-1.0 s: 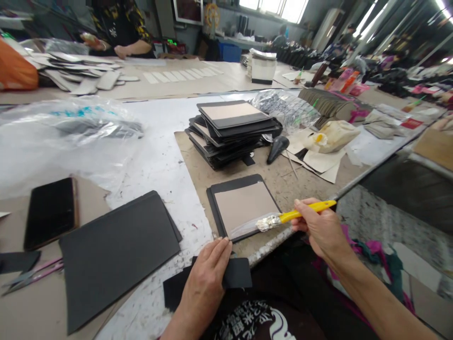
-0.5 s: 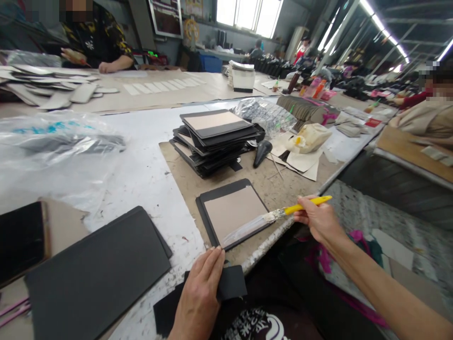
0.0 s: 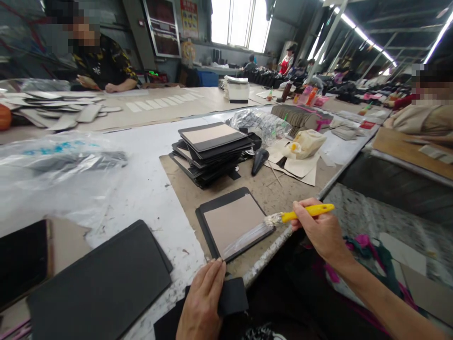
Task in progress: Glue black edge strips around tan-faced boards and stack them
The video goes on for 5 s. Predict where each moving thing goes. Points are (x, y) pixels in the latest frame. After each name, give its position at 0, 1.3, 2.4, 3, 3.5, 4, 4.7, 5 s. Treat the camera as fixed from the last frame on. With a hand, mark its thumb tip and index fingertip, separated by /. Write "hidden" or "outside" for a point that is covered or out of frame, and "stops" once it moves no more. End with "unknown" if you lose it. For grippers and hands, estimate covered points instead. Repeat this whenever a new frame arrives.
yellow-handled glue brush: (297, 214) (314, 214) (321, 227) (317, 233) (314, 237) (289, 247) (266, 245) (272, 234)
bunch of black edge strips: (205, 307) (202, 310) hidden hidden (269, 259) (264, 276) (241, 267) (214, 307)
right hand: (291, 207)/(294, 214) (307, 204)/(311, 209) (329, 204)/(310, 220) unknown

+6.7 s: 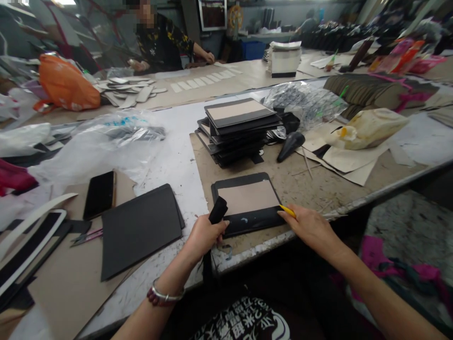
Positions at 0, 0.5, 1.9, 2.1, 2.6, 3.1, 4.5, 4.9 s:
yellow-handled glue brush: (290, 212) (289, 209) (287, 210) (287, 210) (286, 211) (285, 211) (273, 240) (270, 244)
bunch of black edge strips: (217, 215) (217, 214) (217, 214) (217, 215) (217, 215) (217, 215) (218, 217) (237, 243)
left hand: (228, 221)/(224, 230) (229, 222)/(224, 229) (229, 222)/(224, 227) (229, 222)/(225, 228) (229, 222)/(225, 228) (228, 223)/(224, 226) (221, 221)/(224, 222) (221, 241)/(232, 233)
right hand: (281, 212)/(286, 217) (279, 211)/(287, 214) (279, 212)/(285, 214) (279, 211)/(285, 214) (279, 212)/(285, 214) (279, 213)/(286, 214) (286, 229)/(266, 215) unknown

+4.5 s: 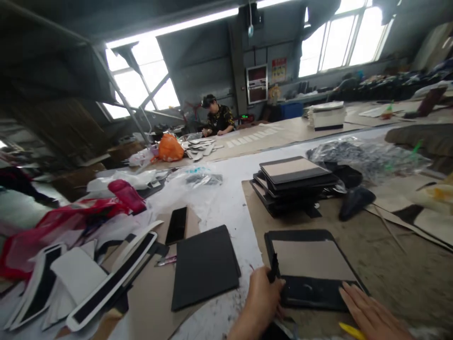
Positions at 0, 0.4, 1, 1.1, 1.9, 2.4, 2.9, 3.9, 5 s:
yellow-handled glue brush: (354, 332) (352, 337) outside outside (379, 311) (377, 292) (380, 289) (378, 291) (373, 290)
bunch of black edge strips: (274, 272) (302, 316) (293, 327) (296, 326) (253, 294) (264, 280) (271, 276) stops
left hand: (278, 279)/(281, 280) (281, 305)/(293, 298) (270, 312)/(298, 295) (268, 313)/(298, 295) (262, 280)/(263, 277) (283, 277)/(279, 281) (294, 277)/(287, 288) (293, 280)/(287, 302) (294, 283)/(289, 299)

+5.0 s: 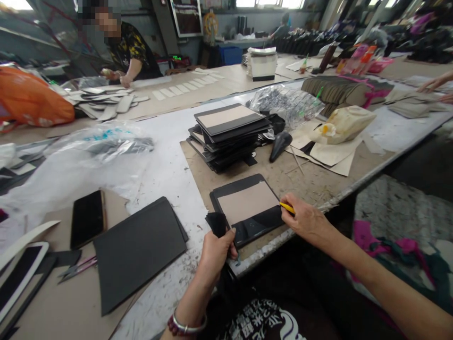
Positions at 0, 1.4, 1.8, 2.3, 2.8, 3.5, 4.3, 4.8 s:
yellow-handled glue brush: (289, 209) (286, 211) (286, 210) (287, 210) (286, 210) (287, 210) (290, 205) (286, 245)
bunch of black edge strips: (218, 229) (221, 229) (222, 227) (222, 228) (223, 226) stops
left hand: (237, 228)/(233, 243) (241, 227)/(235, 242) (243, 228)/(235, 240) (244, 227)/(235, 239) (243, 225)/(236, 242) (242, 225)/(235, 235) (244, 224)/(235, 236) (247, 221)/(244, 237)
right hand: (285, 210)/(281, 206) (280, 209)/(277, 203) (280, 209)/(276, 203) (280, 210)/(278, 203) (281, 209)/(277, 203) (281, 210)/(277, 203) (286, 207)/(282, 199) (263, 231)/(257, 219)

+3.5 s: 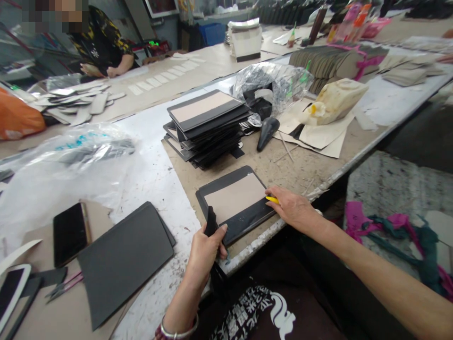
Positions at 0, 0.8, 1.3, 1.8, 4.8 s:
yellow-handled glue brush: (275, 201) (279, 196) (275, 237) (290, 227) (322, 104)
right hand: (269, 202)/(266, 196) (274, 198)/(270, 191) (252, 226)/(245, 214) (272, 217)/(261, 202) (320, 104)/(315, 105)

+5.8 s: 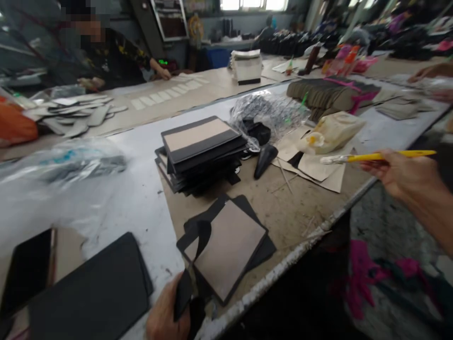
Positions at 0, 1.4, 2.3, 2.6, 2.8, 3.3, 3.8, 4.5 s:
yellow-handled glue brush: (375, 157) (249, 283) (290, 229) (285, 240) (288, 242) (244, 284) (240, 280) (288, 247)
bunch of black edge strips: (185, 283) outside outside outside outside outside stops
left hand: (179, 298)/(183, 280) outside/(218, 336) (203, 326)/(215, 307) (199, 326)/(212, 306) stops
right hand: (376, 153)/(373, 156) (248, 273)/(249, 270) (290, 223)/(288, 221) (286, 238)/(282, 234) (285, 241)/(280, 237) (245, 278)/(243, 275) (242, 270)/(243, 269) (284, 242)/(282, 239)

